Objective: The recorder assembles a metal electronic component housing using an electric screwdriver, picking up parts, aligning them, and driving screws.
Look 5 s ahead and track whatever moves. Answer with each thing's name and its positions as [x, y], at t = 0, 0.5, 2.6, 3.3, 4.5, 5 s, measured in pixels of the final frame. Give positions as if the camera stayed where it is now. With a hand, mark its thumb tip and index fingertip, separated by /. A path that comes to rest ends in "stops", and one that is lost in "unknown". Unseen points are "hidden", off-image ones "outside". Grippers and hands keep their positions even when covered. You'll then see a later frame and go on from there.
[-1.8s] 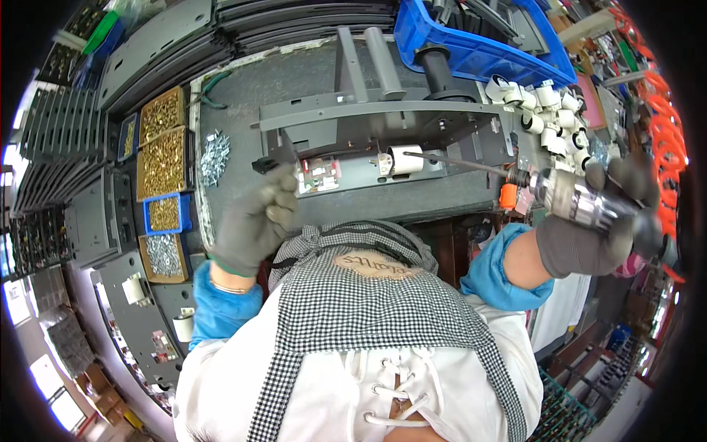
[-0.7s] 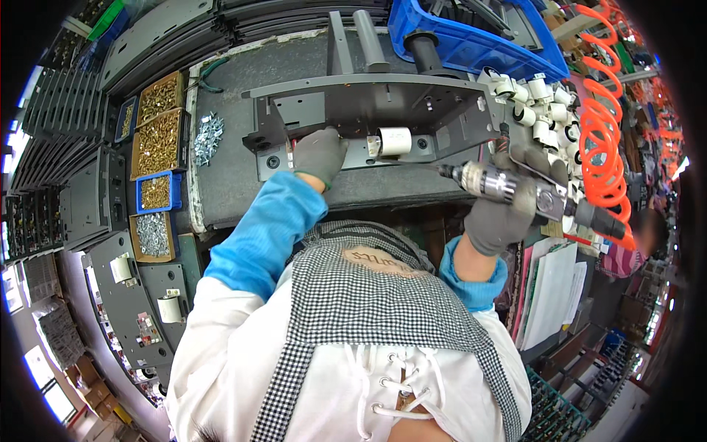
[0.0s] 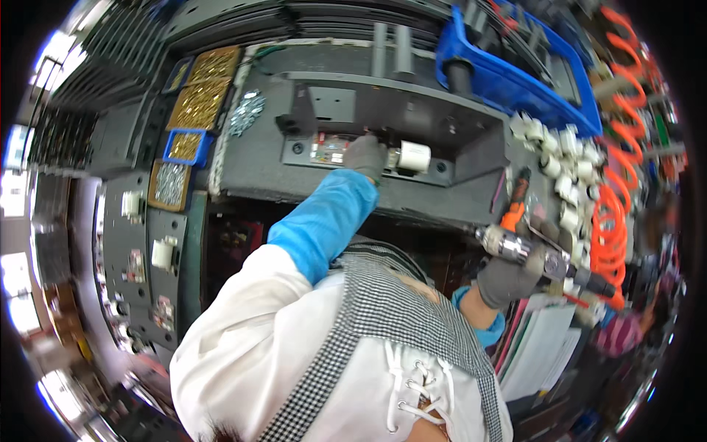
pneumatic screwdriver with long bit: [525, 253] [537, 254] [281, 101] [272, 91] [283, 74] [284, 47]
gray metal component housing: [392, 124] [392, 124] [345, 108] [355, 112] [360, 109] [389, 130]
left hand: [384, 145]/[373, 147] [387, 147]/[377, 144] [293, 143]/[299, 120] [299, 133]/[305, 122] [300, 130]/[313, 107] [302, 132]/[313, 111]
right hand: [540, 254]/[565, 230] [563, 257]/[583, 231] [269, 84]/[324, 29] [262, 85]/[311, 44] [272, 71]/[300, 36] [263, 52]/[288, 22]

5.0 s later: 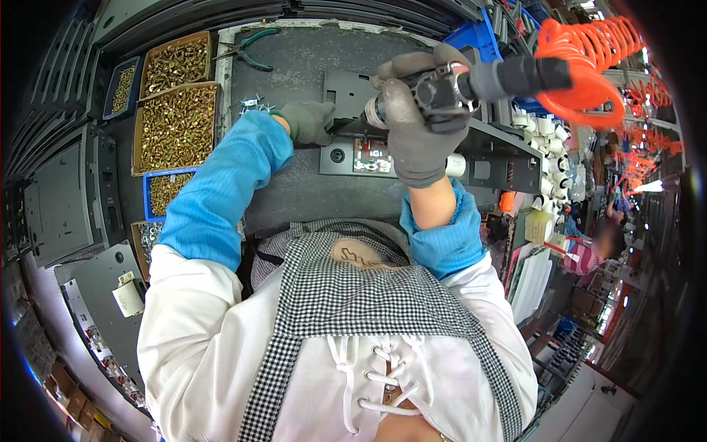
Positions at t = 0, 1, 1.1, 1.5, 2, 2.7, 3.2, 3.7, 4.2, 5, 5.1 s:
pneumatic screwdriver with long bit: [433, 94] [433, 100] [440, 95] [556, 224] [531, 194] [537, 183] [526, 154] [521, 145] [543, 161] [556, 194] [557, 199]
left hand: [326, 143]/[328, 114] [241, 124]/[242, 108] [222, 129]/[225, 112] [272, 164]/[282, 166] [300, 166]/[308, 165] [298, 166]/[306, 164] [298, 165]/[305, 164] [316, 169]/[322, 170] [311, 170]/[318, 171] [302, 167]/[308, 167] [302, 167]/[307, 169]
right hand: [388, 85]/[427, 48] [388, 94]/[427, 53] [388, 91]/[418, 52] [555, 222]/[598, 192] [520, 174]/[550, 168] [531, 164]/[555, 163] [500, 139]/[527, 125] [495, 132]/[521, 118] [526, 153]/[549, 134] [550, 177]/[566, 175] [553, 183]/[567, 178]

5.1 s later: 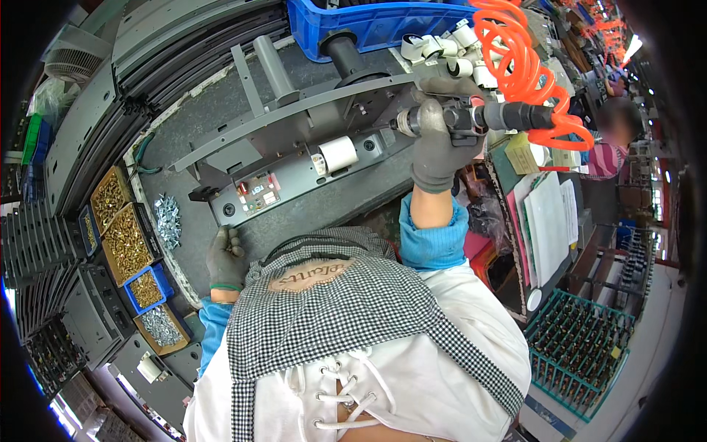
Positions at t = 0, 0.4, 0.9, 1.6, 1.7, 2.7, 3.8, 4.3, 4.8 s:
pneumatic screwdriver with long bit: [455, 119] [452, 115] [444, 100] [427, 76] [428, 76] [430, 70] [463, 129] [427, 139] [534, 209]
left hand: [220, 229]/[228, 228] [222, 228]/[229, 225] [223, 229]/[230, 227] [238, 221]/[247, 215] [239, 221]/[249, 215] [252, 210]/[262, 208] [417, 163]/[404, 126] [419, 183]/[413, 155] [270, 191]/[291, 190]
right hand: [425, 104]/[456, 79] [419, 96]/[454, 78] [409, 86]/[433, 68] [390, 73]/[418, 51] [390, 73]/[419, 52] [380, 86]/[404, 50] [415, 143]/[434, 107] [386, 164]/[422, 119] [578, 226]/[587, 164]

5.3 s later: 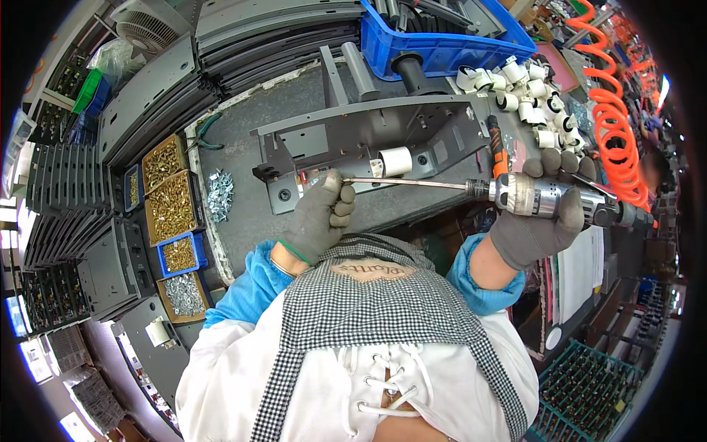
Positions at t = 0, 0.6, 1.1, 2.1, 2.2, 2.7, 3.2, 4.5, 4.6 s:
pneumatic screwdriver with long bit: [541, 199] [551, 143] [354, 17] [314, 29] [310, 24] [308, 17] [312, 19] [304, 12] [296, 16]
gray metal component housing: [365, 138] [365, 138] [373, 158] [379, 165] [380, 162] [377, 159] [373, 158] [363, 158] [361, 160]
small brass screw: [345, 179] [321, 137] [264, 76] hidden hidden hidden hidden hidden hidden
left hand: [332, 171]/[351, 179] [223, 164]/[249, 157] [320, 115]/[324, 105] [330, 122]/[345, 113] stops
right hand: [574, 204]/[588, 159] [599, 142]/[588, 109] outside [294, 41]/[308, 17] [288, 39]/[302, 17] [292, 32]/[296, 20] [293, 33]/[296, 27] [285, 20]/outside [281, 21]/outside

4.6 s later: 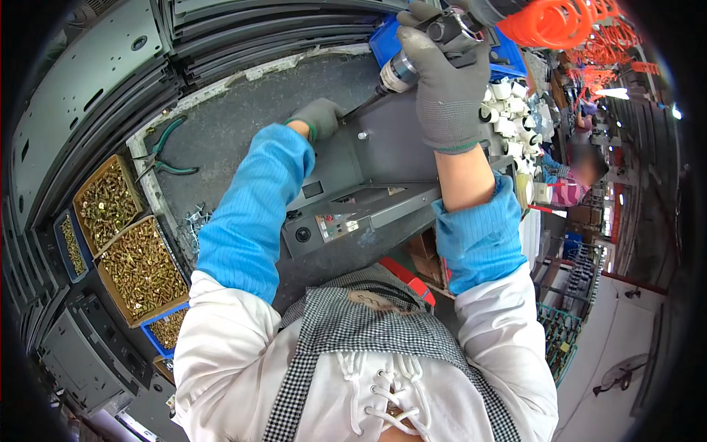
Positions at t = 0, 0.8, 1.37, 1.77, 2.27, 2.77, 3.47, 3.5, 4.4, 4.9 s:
pneumatic screwdriver with long bit: [436, 40] [419, 59] [421, 75] [432, 84] [453, 84] [454, 57] [447, 46] [448, 43] [620, 212] [457, 161]
gray metal component housing: [370, 180] [368, 184] [366, 184] [368, 174] [368, 174] [368, 174] [368, 174] [368, 174] [389, 165] [359, 164]
left hand: [331, 129]/[345, 118] [329, 125]/[348, 117] [334, 125]/[344, 109] [281, 107]/[283, 102] [256, 161]/[266, 143] [256, 181]/[267, 167] [309, 217]/[295, 186] [320, 225]/[303, 190] [298, 211]/[295, 203] [287, 211]/[283, 201]
right hand: [413, 33]/[445, 9] [412, 31]/[420, 26] [405, 55]/[418, 52] [408, 67]/[423, 53] [408, 64]/[433, 47] [398, 53]/[416, 33] [397, 46]/[415, 25] [397, 46]/[416, 25] [626, 174]/[627, 166] [446, 136]/[444, 126]

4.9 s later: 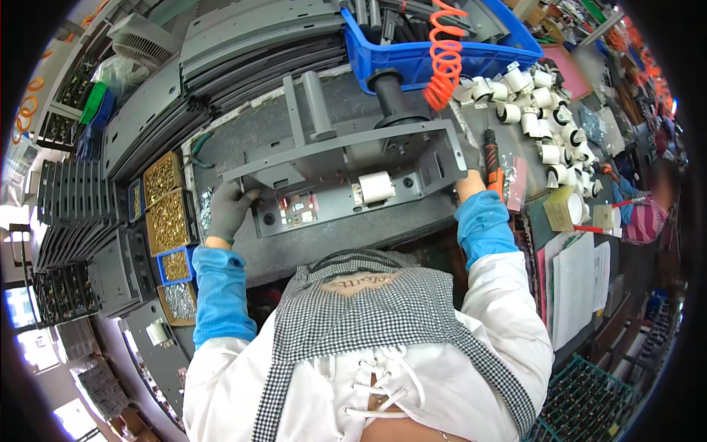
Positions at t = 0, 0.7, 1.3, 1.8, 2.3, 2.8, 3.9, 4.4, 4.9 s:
gray metal component housing: [348, 171] [329, 171] [407, 220] [493, 328] [434, 421] [393, 413] [402, 385] [421, 387] [425, 394]
left hand: [253, 195]/[252, 188] [257, 193]/[258, 183] [284, 214]/[298, 201] [460, 266]/[481, 272] [497, 302]/[503, 298] [421, 341]/[422, 337] [430, 343]/[432, 346] stops
right hand: [450, 141]/[450, 131] [365, 146]/[365, 137] [499, 311]/[505, 301] [486, 423]/[501, 417] outside [367, 424]/[372, 427] [387, 395]/[389, 397] [426, 398]/[419, 400] [425, 397]/[423, 398]

